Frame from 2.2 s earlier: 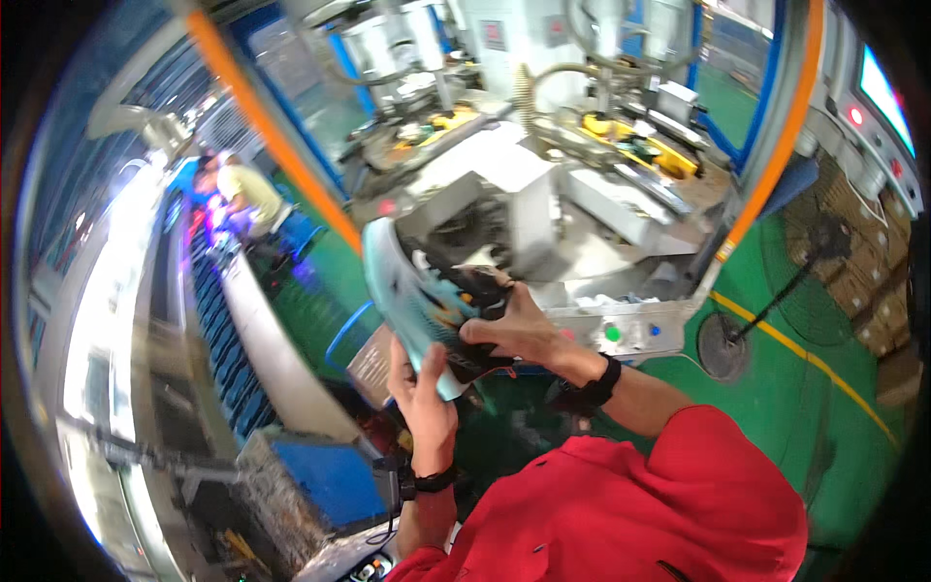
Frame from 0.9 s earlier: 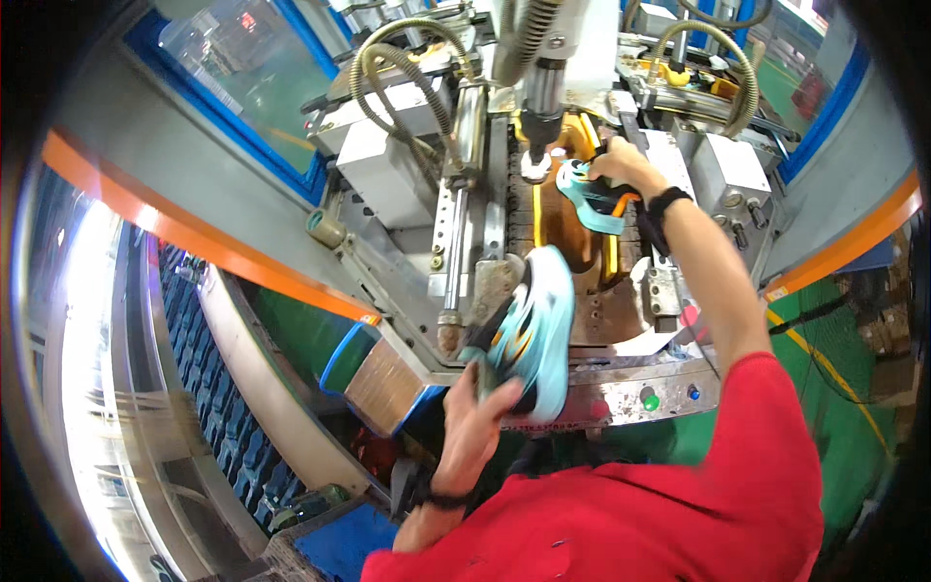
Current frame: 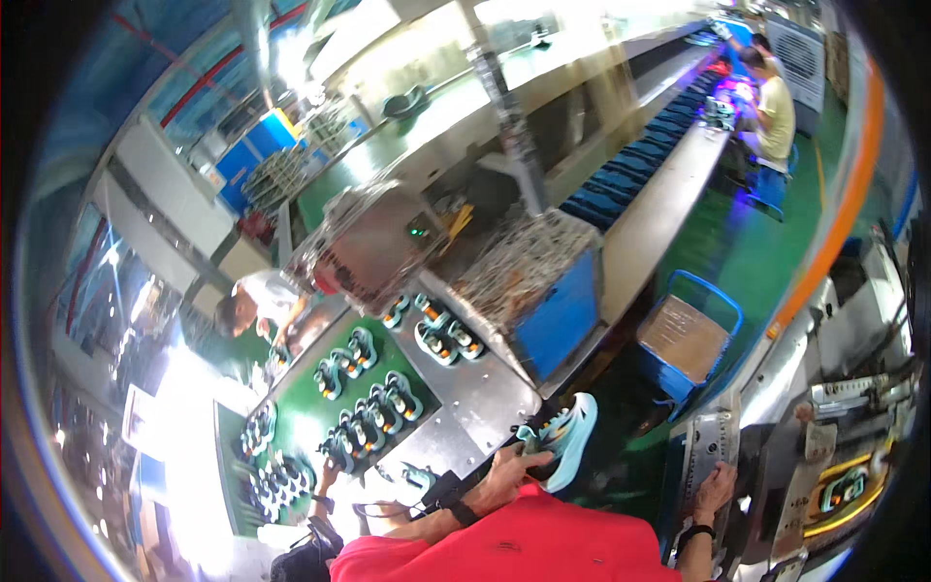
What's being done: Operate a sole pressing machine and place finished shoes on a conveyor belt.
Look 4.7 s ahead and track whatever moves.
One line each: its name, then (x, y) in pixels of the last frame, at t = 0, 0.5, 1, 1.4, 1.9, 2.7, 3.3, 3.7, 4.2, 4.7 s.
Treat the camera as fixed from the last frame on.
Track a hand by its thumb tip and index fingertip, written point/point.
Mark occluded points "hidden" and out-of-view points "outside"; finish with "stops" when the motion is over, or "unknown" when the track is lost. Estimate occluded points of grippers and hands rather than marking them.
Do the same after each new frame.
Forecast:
black and turquoise sneaker: (560, 441) (392, 360) hidden hidden hidden hidden hidden (394, 402) stops
black and turquoise sneaker: (406, 103) (406, 103) (406, 103) (406, 103) (406, 103) (406, 103) (406, 103) (406, 103) (406, 103) (315, 166)
left hand: (549, 454)/(550, 446) (392, 377)/(390, 372) (481, 387)/(488, 386) (677, 456)/(663, 462) (709, 464)/(694, 448) (689, 448)/(684, 432) (682, 536)/(671, 529) (536, 353)/(537, 318) (559, 344)/(565, 307) (546, 337)/(550, 303)
right hand: (718, 473)/(720, 466) (720, 472)/(730, 464) (645, 543)/(651, 541) outside outside (522, 573)/(519, 569) (697, 525)/(706, 508) (466, 199)/(453, 184) (323, 179)/(299, 179) (346, 151)/(347, 131)

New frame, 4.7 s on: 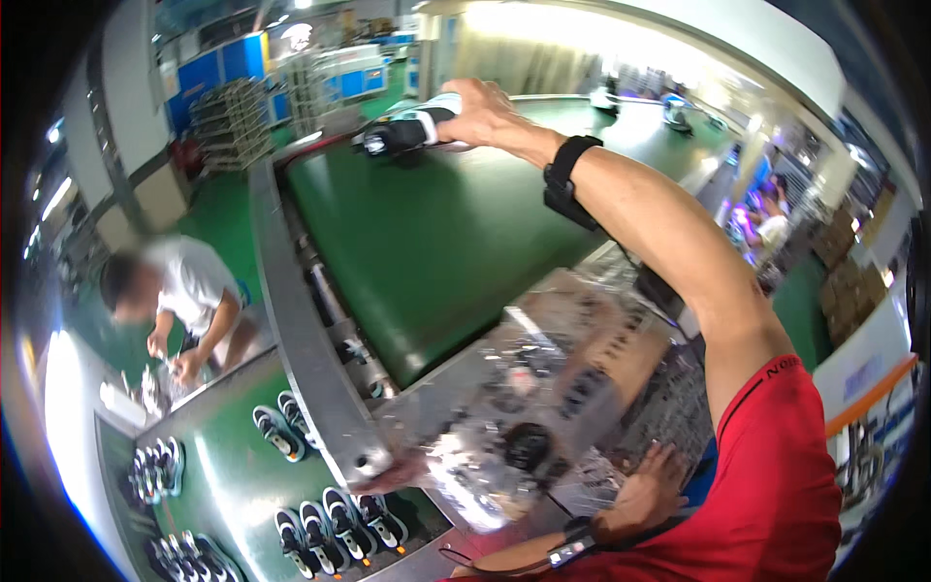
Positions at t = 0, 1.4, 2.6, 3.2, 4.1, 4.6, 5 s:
black and turquoise sneaker: (410, 128) hidden (802, 563) (802, 563) hidden hidden hidden
black and turquoise sneaker: hidden (784, 559) (709, 535) (633, 574) (396, 502) (401, 505) (406, 507)
black and turquoise sneaker: (676, 113) (676, 113) (676, 113) (676, 113) (676, 113) (619, 120) (596, 154)
left hand: (679, 499)/(686, 463) (792, 576)/(793, 557) (720, 549)/(704, 542) outside (405, 504)/(378, 499) (439, 538)/(419, 536) (525, 511)/(527, 499)

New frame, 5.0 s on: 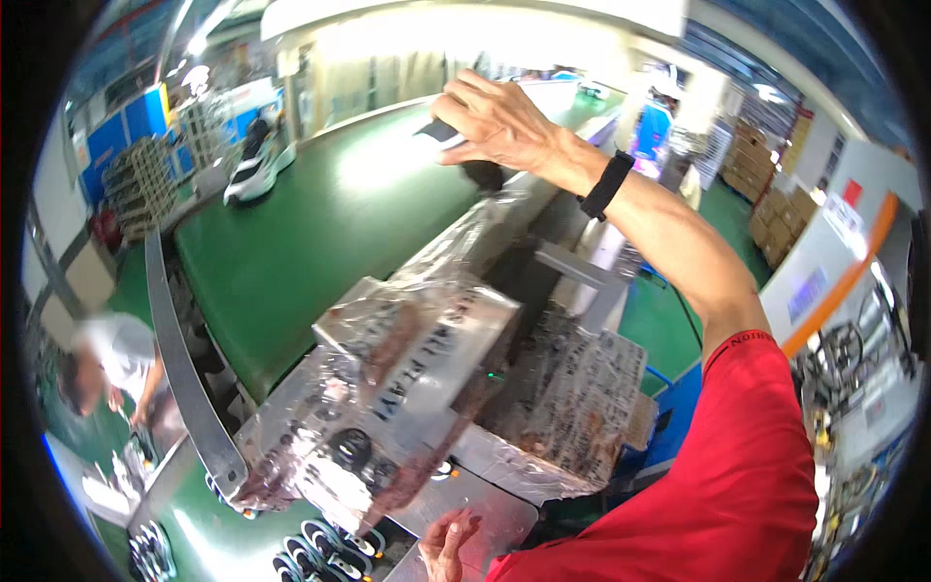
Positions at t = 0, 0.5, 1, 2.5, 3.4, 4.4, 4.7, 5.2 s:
black and turquoise sneaker: (465, 148) (751, 446) (789, 535) (807, 497) hidden hidden hidden hidden
black and turquoise sneaker: hidden hidden (825, 530) (751, 486) outside (270, 443) stops
black and turquoise sneaker: (253, 164) (253, 164) (253, 164) (253, 164) (253, 164) (271, 189) (276, 195) (734, 431)
left hand: (457, 526)/(458, 513) (702, 479)/(714, 442) (781, 532)/(774, 525) (707, 509)/(700, 501) outside (310, 437)/(287, 440) (329, 484)/(325, 477) (585, 533)/(585, 504)
right hand: (449, 154)/(457, 112) (814, 367)/(800, 347) (787, 547)/(793, 540) (783, 509)/(789, 504) (738, 417)/(738, 413) (261, 187)/(225, 179) (335, 177)/(315, 152) (719, 448)/(760, 381)

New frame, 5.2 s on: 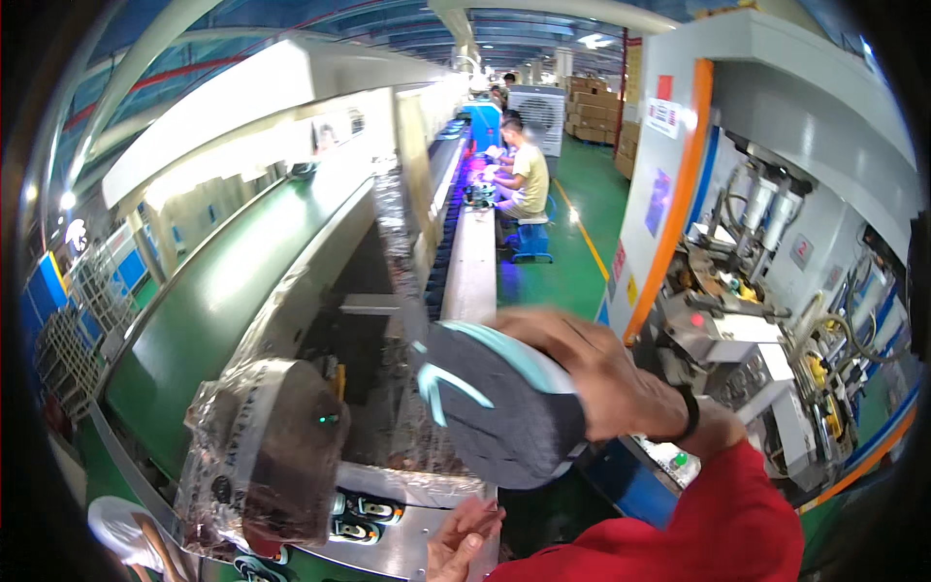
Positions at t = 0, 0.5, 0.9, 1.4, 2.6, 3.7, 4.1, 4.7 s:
black and turquoise sneaker: (502, 403) (717, 407) (798, 452) (826, 439) (765, 387) hidden hidden hidden
black and turquoise sneaker: hidden (806, 390) (806, 390) (779, 380) (594, 530) (247, 544) (252, 549) hidden
black and turquoise sneaker: (301, 170) (301, 170) (301, 170) (301, 170) (301, 170) (301, 170) (188, 255) (175, 280)
left hand: (482, 532)/(478, 505) (706, 430)/(702, 416) (779, 409)/(761, 401) (761, 396)/(756, 393) (576, 548)/(572, 546) (262, 542)/(255, 557) (287, 555)/(276, 566) (406, 579)/(408, 579)
right hand: (517, 421)/(498, 344) (735, 443)/(743, 407) (807, 460)/(815, 452) (832, 435)/(837, 434) (665, 458)/(663, 455) (209, 239)/(174, 249) (200, 246)/(185, 231) (187, 260)/(194, 239)

